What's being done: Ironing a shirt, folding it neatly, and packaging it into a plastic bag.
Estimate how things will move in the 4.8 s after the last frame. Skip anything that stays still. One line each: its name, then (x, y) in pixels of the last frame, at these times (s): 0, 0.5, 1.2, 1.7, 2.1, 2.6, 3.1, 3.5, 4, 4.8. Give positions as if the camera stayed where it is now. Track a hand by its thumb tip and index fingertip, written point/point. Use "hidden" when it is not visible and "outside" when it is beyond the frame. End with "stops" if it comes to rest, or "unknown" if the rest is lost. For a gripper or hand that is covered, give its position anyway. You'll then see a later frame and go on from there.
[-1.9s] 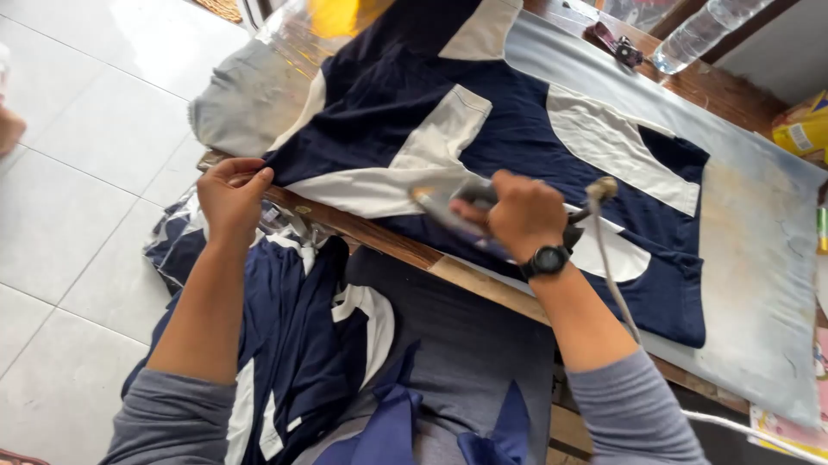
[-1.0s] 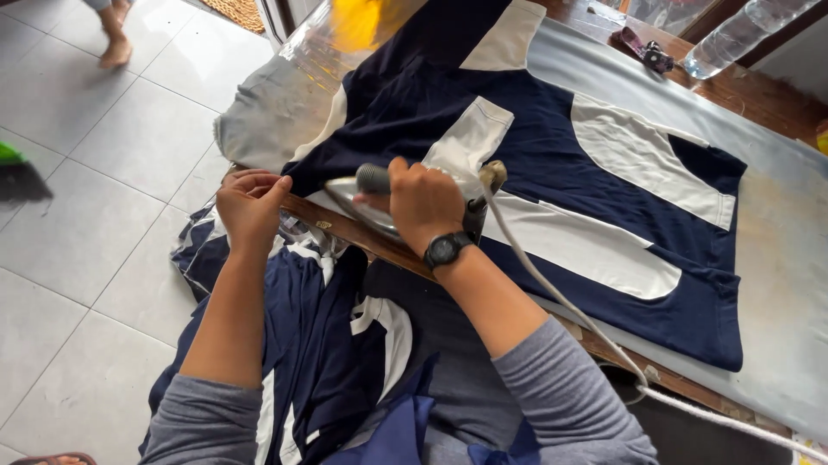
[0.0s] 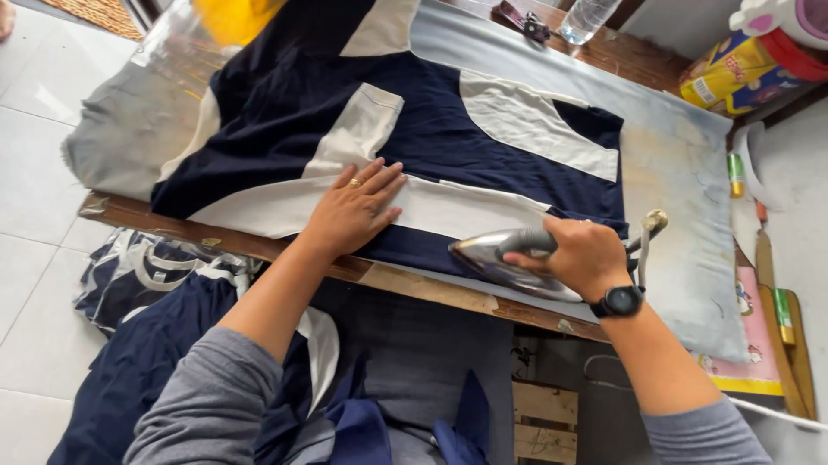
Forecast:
navy and white T-shirt: (408, 155) (408, 155) (408, 155) (408, 155) (409, 165) (418, 187) (421, 187) (404, 182) (421, 195) (401, 180)
gray electric iron: (530, 261) (604, 256) (587, 289) (709, 252) (699, 249) stops
left hand: (399, 211)/(405, 179) (401, 220)/(402, 178) (400, 224)/(401, 180) (254, 200)/(232, 157) (182, 208)/(165, 190) (192, 234)/(181, 236) (213, 205)/(197, 204) (223, 152)/(260, 162) (233, 187)/(236, 152) (226, 140)/(207, 117)
right hand: (515, 262)/(554, 241) (583, 244)/(634, 238) (573, 297)/(620, 284) (673, 239)/(686, 230) (613, 253)/(630, 263) (577, 255)/(601, 235) (381, 126)/(390, 112) (338, 316)/(329, 296) (363, 226)/(371, 198) (578, 184)/(653, 170)

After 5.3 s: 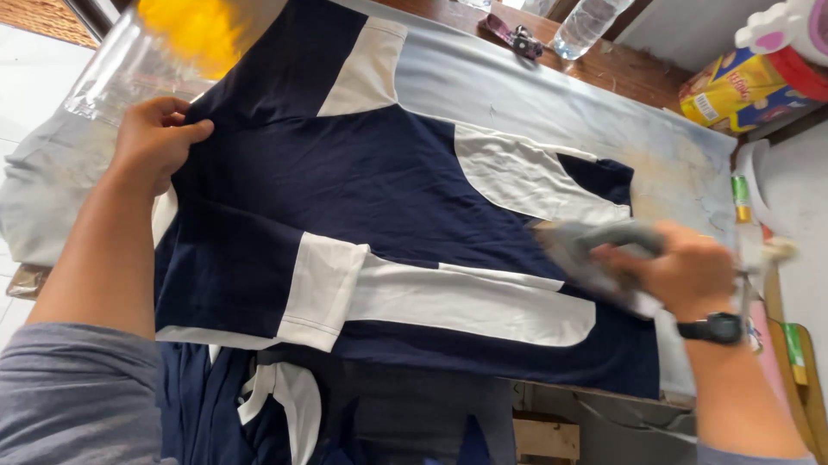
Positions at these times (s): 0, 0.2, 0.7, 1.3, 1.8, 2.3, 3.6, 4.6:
navy and white T-shirt: (395, 220) (396, 222) (401, 241) (387, 222) (390, 220) (384, 203) (415, 215) (413, 221)
gray electric iron: (615, 261) (512, 220) (374, 194) (632, 200) (664, 216) (537, 296) (300, 244) hidden
left hand: (211, 125)/(202, 116) (205, 122)/(195, 116) (201, 111)/(190, 117) (191, 113)/(179, 116) (188, 112)/(177, 116) (182, 111)/(177, 110) (176, 110)/(171, 112) (166, 115)/(168, 119)
right hand: (601, 259)/(640, 235) (488, 217)/(549, 208) (347, 194)/(401, 169) (614, 166)/(668, 190) (643, 199)/(713, 222) (513, 294)/(575, 285) (274, 241)/(330, 226) unknown

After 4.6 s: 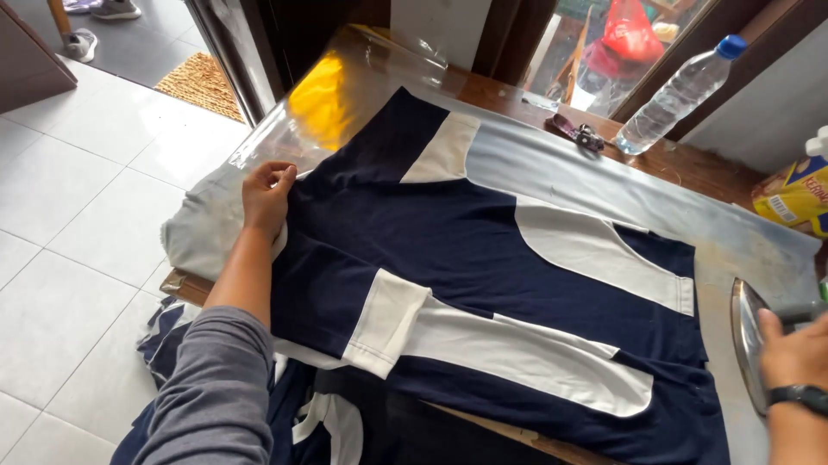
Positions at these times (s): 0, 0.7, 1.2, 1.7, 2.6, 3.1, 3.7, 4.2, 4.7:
navy and white T-shirt: (472, 278) (466, 276) (463, 280) (467, 278) (470, 321) (462, 319) (476, 318) (468, 326) (453, 323)
left hand: (296, 168)/(296, 171) (325, 171)/(310, 170) (351, 143)/(332, 145) (353, 99)/(358, 85) (270, 267)/(274, 262) (298, 244)/(293, 224) (281, 273)/(287, 234) (295, 230)/(289, 215) (295, 185)/(294, 181)

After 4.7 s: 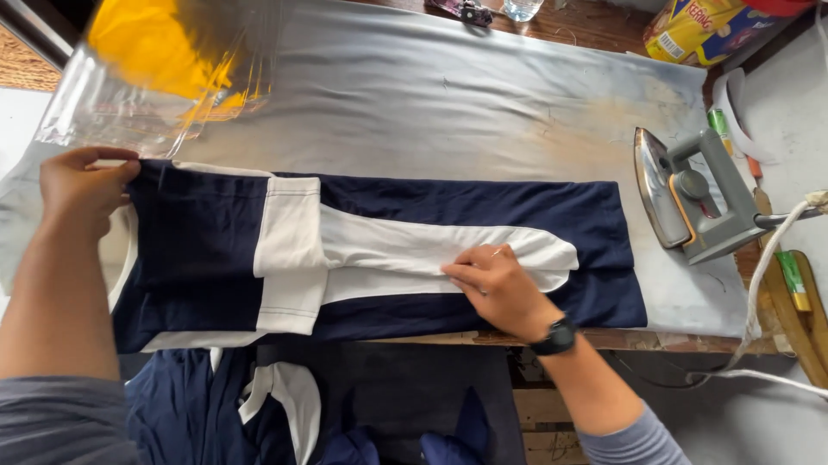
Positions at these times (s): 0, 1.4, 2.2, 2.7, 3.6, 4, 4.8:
gray electric iron: (692, 196) (692, 196) (692, 196) (692, 196) (400, 178) (421, 203) (574, 247)
left hand: (137, 160)/(134, 156) (360, 270)/(360, 264) (380, 259)/(382, 259) (372, 270)/(401, 256) (407, 305)/(409, 287) (214, 201)/(192, 176) (137, 175)/(124, 158)
right hand: (469, 267)/(452, 264) (621, 242)/(629, 231) (620, 247)/(638, 241) (574, 255)/(624, 178) (367, 186)/(411, 153) (389, 210)/(428, 178) (558, 252)/(607, 228)

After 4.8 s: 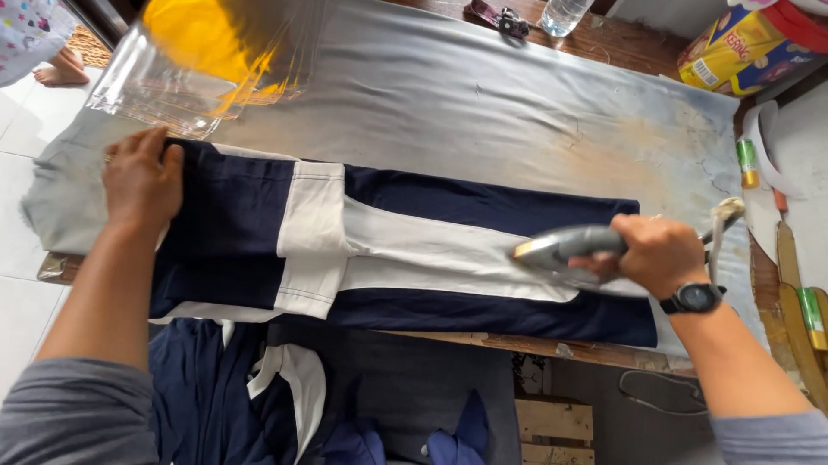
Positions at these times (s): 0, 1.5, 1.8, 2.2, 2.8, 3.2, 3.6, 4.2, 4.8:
gray electric iron: (593, 258) (525, 213) (670, 254) (493, 189) (252, 228) (275, 218) (387, 214) (627, 242) (728, 226)
left hand: (177, 148)/(167, 130) (160, 134)/(156, 136) (164, 132)/(161, 134) (166, 131)/(157, 130) (164, 125)/(151, 124) (168, 128)/(155, 125) (212, 157)/(179, 125) (203, 152)/(173, 128) (256, 168)/(230, 119)
right hand: (577, 261)/(629, 242) (493, 181)/(544, 195) (651, 210)/(713, 246) (471, 175)/(520, 161) (243, 240)/(276, 195) (258, 220)/(301, 179) (368, 210)/(417, 183) (611, 235)/(670, 230) (576, 267)/(606, 216)

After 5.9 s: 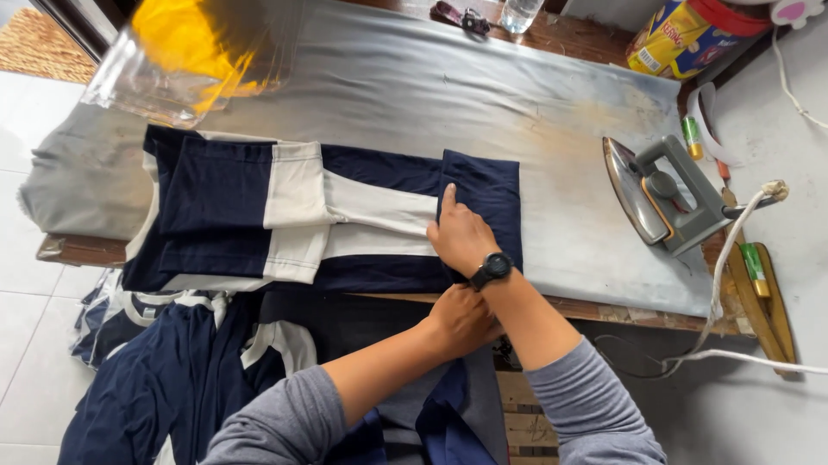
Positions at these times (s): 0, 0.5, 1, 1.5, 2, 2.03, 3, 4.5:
navy and white T-shirt: (334, 220) (331, 219) (330, 218) (330, 218) (330, 218) (330, 218) (330, 218) (408, 228)
gray electric iron: (664, 194) (664, 194) (647, 195) (464, 152) (504, 280) (512, 280) (610, 196) (610, 196)
left hand: (505, 320)/(491, 314) (481, 294)/(484, 289) (449, 288)/(460, 281) (440, 299)/(448, 291) (433, 312)/(442, 308) (432, 308)/(440, 300) (457, 323)/(474, 285) (326, 208)/(364, 201)
right hand: (434, 229)/(452, 193) (457, 200)/(469, 164) (637, 164)/(685, 178) (436, 154)/(485, 141) (486, 308)/(524, 276) (499, 310)/(536, 277) (553, 193)/(583, 171) (346, 287)/(326, 207)

